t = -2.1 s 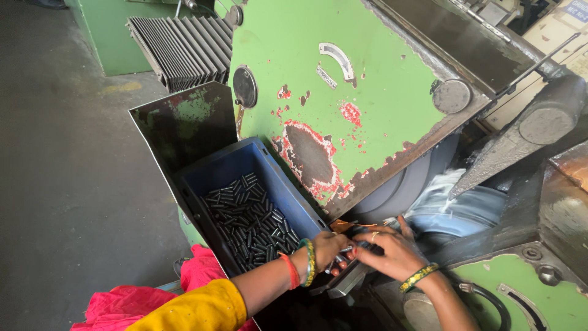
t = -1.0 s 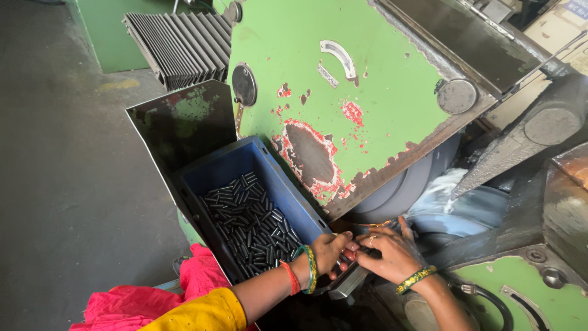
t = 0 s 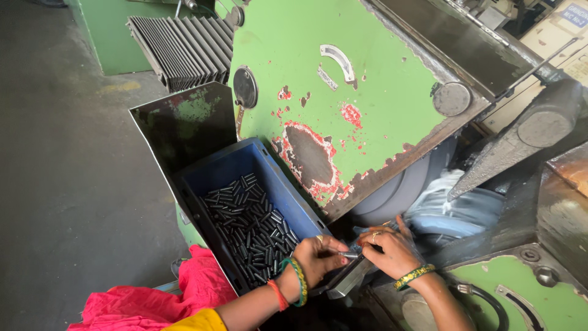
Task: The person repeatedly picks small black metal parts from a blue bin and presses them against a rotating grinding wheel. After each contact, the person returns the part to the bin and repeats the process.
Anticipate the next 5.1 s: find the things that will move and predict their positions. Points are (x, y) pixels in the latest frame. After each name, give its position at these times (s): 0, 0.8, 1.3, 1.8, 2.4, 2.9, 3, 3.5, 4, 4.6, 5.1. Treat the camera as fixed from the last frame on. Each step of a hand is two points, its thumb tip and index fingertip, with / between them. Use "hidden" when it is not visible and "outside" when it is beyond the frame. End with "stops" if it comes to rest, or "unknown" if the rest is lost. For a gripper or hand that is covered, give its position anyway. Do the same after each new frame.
handful of small metal pins: (347, 255) (299, 233) (314, 241) (354, 259) hidden hidden hidden hidden hidden hidden hidden
left hand: (348, 259)/(348, 250) (299, 214)/(299, 216) (314, 249)/(318, 224) (355, 263)/(351, 244) (303, 226)/(299, 212) (268, 256)/(264, 236) (266, 258)/(264, 235) (278, 267)/(286, 253) (266, 269)/(277, 258) (253, 268)/(277, 255) (264, 260)/(265, 253)

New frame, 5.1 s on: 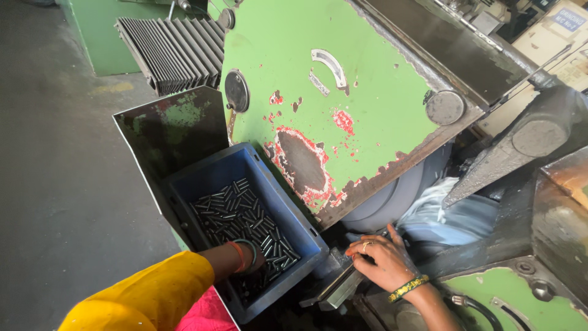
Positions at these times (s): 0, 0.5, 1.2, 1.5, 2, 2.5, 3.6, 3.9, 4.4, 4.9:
handful of small metal pins: hidden (269, 218) (339, 261) (339, 261) (263, 232) (310, 249) (301, 258) (312, 253) (341, 266) (337, 259)
left hand: (254, 269)/(255, 261) (270, 206)/(277, 210) (346, 270)/(341, 262) (342, 245)/(344, 257) (265, 217)/(270, 221) (306, 244)/(311, 237) (309, 247)/(313, 245) (308, 249)/(314, 243) (341, 271)/(340, 264) (331, 266)/(343, 245)

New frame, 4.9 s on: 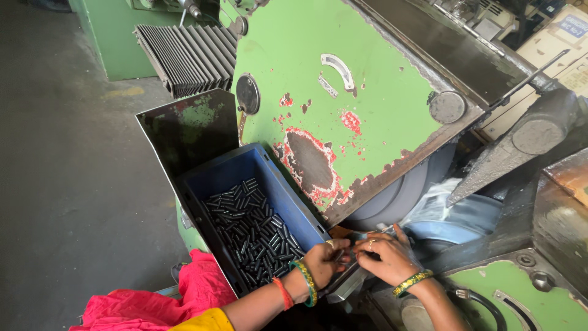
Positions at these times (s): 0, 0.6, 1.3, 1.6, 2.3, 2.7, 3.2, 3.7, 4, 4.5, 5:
handful of small metal pins: (345, 257) (350, 269) hidden hidden hidden hidden hidden hidden hidden hidden hidden
handful of small metal pins: hidden hidden hidden hidden hidden hidden hidden hidden hidden (313, 242) (343, 263)
left hand: (340, 263)/(352, 243) (343, 268)/(348, 263) (289, 244)/(278, 224) (268, 253)/(259, 227) (262, 265)/(260, 226) (251, 267)/(258, 229) (256, 266)/(260, 232) (265, 246)/(266, 233) (271, 246)/(266, 235) (315, 247)/(318, 250) (352, 269)/(350, 265)

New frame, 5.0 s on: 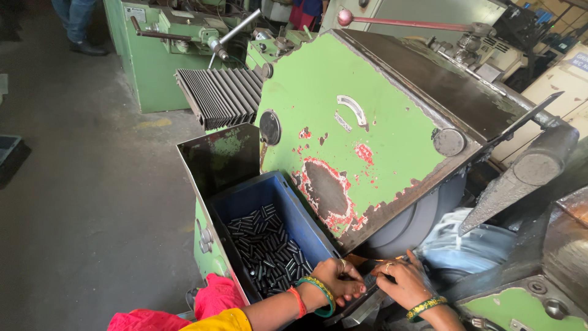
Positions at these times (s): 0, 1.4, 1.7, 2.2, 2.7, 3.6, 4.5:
handful of small metal pins: (353, 284) (360, 290) (360, 298) (327, 257) (348, 277) (360, 279) (362, 283)
left hand: (362, 290)/(360, 287) (358, 295)/(361, 289) (357, 297)/(362, 294) (330, 247)/(333, 253) (349, 288)/(344, 269) (357, 285)/(368, 277) (359, 280)/(363, 272)
right hand: (380, 279)/(375, 273) (381, 281)/(376, 277) (380, 280)/(373, 275) (375, 288)/(372, 284) (379, 283)/(375, 280) (369, 287)/(370, 276) (373, 283)/(369, 274)

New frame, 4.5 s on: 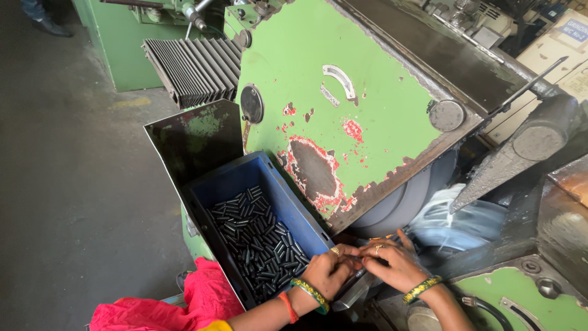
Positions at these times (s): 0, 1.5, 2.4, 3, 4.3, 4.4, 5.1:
handful of small metal pins: hidden hidden hidden (295, 234) (333, 269) (327, 267) (353, 266)
left hand: (350, 263)/(354, 254) (261, 269)/(255, 266) (261, 274)/(258, 273) (302, 223)/(303, 232) (335, 256)/(350, 250) (328, 250)/(342, 248) (358, 272)/(355, 266)
right hand: (365, 264)/(360, 254) (367, 267)/(363, 261) (373, 271)/(369, 269) (374, 269)/(371, 266) (365, 268)/(362, 259) stops

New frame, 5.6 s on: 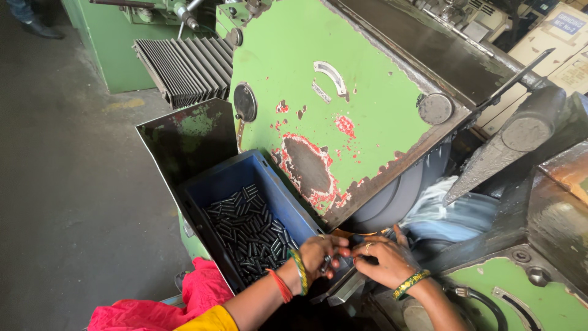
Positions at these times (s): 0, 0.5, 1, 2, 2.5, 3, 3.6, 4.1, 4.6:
handful of small metal pins: (328, 262) (331, 252) (343, 260) (337, 261) (342, 257) (340, 272) (350, 255) hidden hidden
left hand: (333, 248)/(348, 242) (331, 254)/(332, 248) (344, 243)/(344, 261) (341, 262)/(343, 253) (339, 258)/(350, 247) (336, 277)/(337, 263) (343, 241)/(351, 239) (277, 258)/(268, 237) (271, 276)/(272, 246)

